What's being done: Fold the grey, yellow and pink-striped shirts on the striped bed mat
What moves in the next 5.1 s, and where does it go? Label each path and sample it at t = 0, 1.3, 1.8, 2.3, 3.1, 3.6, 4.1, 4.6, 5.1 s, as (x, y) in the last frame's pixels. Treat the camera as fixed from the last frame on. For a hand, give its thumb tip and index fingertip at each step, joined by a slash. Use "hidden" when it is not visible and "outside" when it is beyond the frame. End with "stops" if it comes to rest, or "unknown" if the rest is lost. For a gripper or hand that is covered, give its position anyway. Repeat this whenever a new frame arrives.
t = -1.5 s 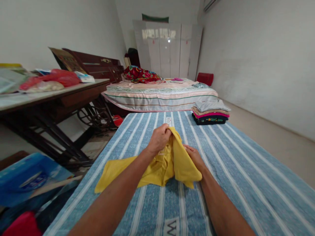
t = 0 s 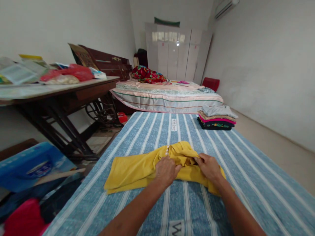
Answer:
yellow T-shirt: (165, 165) (166, 140) (159, 140) (161, 140) (171, 144) (173, 154) (177, 156) (180, 160) (180, 161)
right hand: (198, 157)/(201, 163) (235, 116)/(234, 115) (178, 129)/(178, 125) (171, 145)/(168, 144) (190, 151)/(191, 149) (205, 145)/(205, 145) (207, 155)/(207, 155) (215, 173)/(214, 169) (224, 171)/(224, 169)

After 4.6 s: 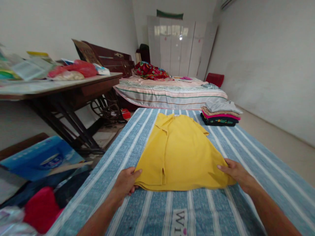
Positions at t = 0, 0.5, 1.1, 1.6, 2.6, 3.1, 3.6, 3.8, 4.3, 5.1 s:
yellow T-shirt: (182, 153) (183, 154) (182, 157) (182, 155) (178, 158) (176, 145) (180, 160) (180, 154) (183, 152) (181, 155)
left hand: (145, 169)/(141, 177) (140, 171)/(137, 174) (143, 177)/(138, 184) (141, 178)/(137, 185) unknown
right hand: (217, 166)/(215, 163) (226, 164)/(226, 163) (225, 178)/(226, 178) (231, 173)/(231, 171) (222, 174)/(224, 177) (200, 131)/(202, 133) (214, 128)/(216, 126) (211, 150)/(214, 147) (213, 197)/(203, 190) (226, 190)/(218, 188)

